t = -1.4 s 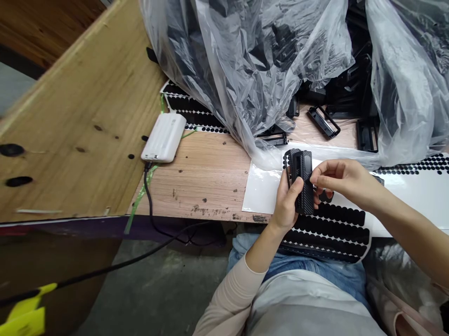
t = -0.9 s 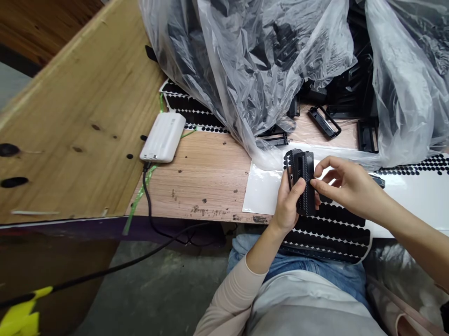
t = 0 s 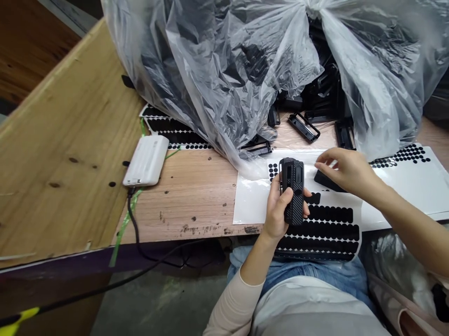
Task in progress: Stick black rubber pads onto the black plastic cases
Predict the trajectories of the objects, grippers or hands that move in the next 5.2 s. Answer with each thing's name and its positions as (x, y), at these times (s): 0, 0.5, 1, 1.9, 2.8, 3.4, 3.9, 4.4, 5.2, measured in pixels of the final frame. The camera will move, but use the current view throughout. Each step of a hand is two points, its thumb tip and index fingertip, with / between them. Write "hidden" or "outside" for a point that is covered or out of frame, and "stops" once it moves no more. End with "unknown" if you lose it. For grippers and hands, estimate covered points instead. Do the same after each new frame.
stack of black plastic cases: (292, 189) (287, 187) (298, 193) (297, 194) (296, 196) (299, 195) (290, 189) (277, 186) (325, 209)
black plastic case: (304, 128) (304, 128) (304, 128) (304, 128) (304, 128) (304, 128) (304, 143) (289, 175) (310, 199)
small black rubber pad: hidden (314, 199) (311, 170) (306, 173) (305, 171) hidden hidden hidden hidden
left hand: (291, 187)/(291, 178) (286, 182)/(290, 180) (295, 191)/(299, 180) (293, 191)/(300, 180) (293, 191)/(300, 180) (294, 190)/(299, 180) (289, 184)/(293, 180) (279, 183)/(280, 171) (333, 237)/(322, 193)
right hand: (315, 166)/(316, 168) (321, 202)/(320, 205) (309, 172)/(316, 175) (304, 175)/(312, 178) (305, 175)/(308, 177) (308, 151)/(309, 146) (321, 149)/(317, 149) (303, 189)/(300, 173) (287, 172)/(288, 174)

